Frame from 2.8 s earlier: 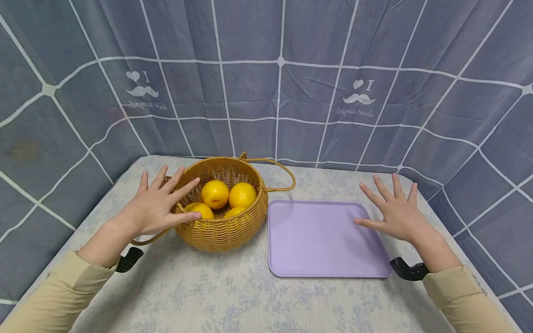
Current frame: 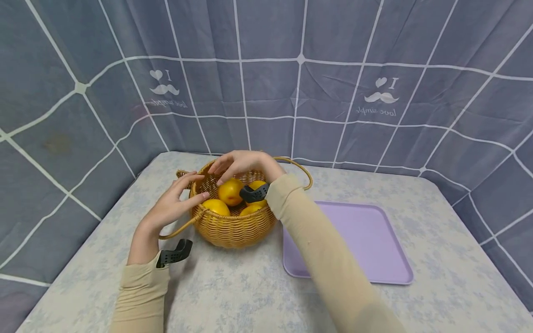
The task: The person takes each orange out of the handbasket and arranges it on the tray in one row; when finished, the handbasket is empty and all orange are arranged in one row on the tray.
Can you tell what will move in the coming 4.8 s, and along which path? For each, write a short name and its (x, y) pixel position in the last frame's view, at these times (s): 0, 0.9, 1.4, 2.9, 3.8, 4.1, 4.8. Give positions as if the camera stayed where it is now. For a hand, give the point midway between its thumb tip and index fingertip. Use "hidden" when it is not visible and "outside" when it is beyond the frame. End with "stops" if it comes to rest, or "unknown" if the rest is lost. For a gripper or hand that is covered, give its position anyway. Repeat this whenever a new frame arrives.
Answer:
orange: (231, 192) (231, 192) (232, 194) (232, 194) (233, 192) (234, 191) (237, 177)
right hand: (210, 178) (222, 191) (224, 193) (226, 191) (224, 190) (225, 190) (230, 171)

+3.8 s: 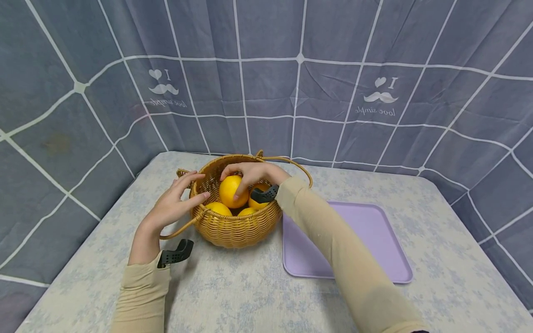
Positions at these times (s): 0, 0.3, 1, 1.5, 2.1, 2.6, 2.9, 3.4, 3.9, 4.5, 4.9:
orange: (233, 191) (234, 191) (237, 177) (257, 175) (296, 188) (305, 202) (305, 210) (302, 219) (299, 222) stops
right hand: (224, 190) (224, 190) (230, 171) (253, 168) (293, 184) (303, 198) (303, 207) (297, 213) (294, 214) (294, 212) (294, 218)

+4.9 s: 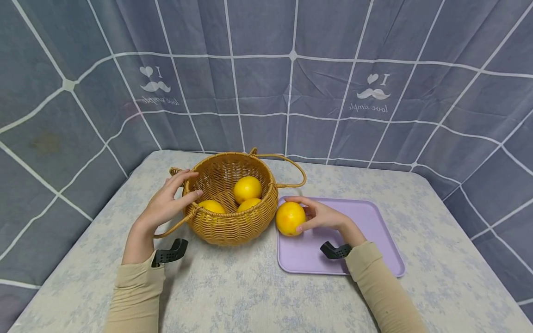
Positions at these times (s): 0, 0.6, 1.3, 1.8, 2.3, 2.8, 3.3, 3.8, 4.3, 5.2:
right hand: (288, 215) (288, 217) (288, 215) (290, 213) (293, 210) (286, 185) (253, 161) (222, 156) (215, 170) (218, 183)

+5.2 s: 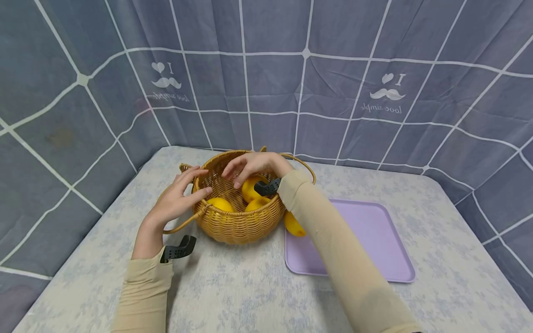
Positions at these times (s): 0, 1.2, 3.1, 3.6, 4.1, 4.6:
orange: (254, 190) (244, 197) (242, 193) (238, 184) (243, 171) (260, 167)
right hand: (226, 181) (233, 191) (230, 192) (227, 181) (231, 164) (251, 155)

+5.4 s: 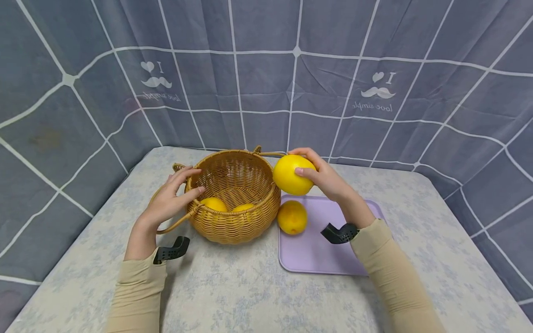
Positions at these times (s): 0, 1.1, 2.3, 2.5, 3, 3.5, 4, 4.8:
orange: (293, 175) (324, 202) (323, 216) stops
right hand: (290, 162) (322, 191) (319, 205) (317, 206) (316, 208) (314, 208) (314, 207) (318, 202)

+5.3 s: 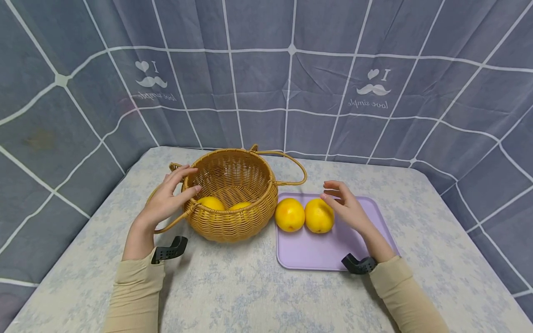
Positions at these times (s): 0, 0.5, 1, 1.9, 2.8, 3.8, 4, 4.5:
right hand: (321, 189) (305, 166) (254, 140) (203, 155) (205, 184) (207, 198) (205, 200) (206, 205)

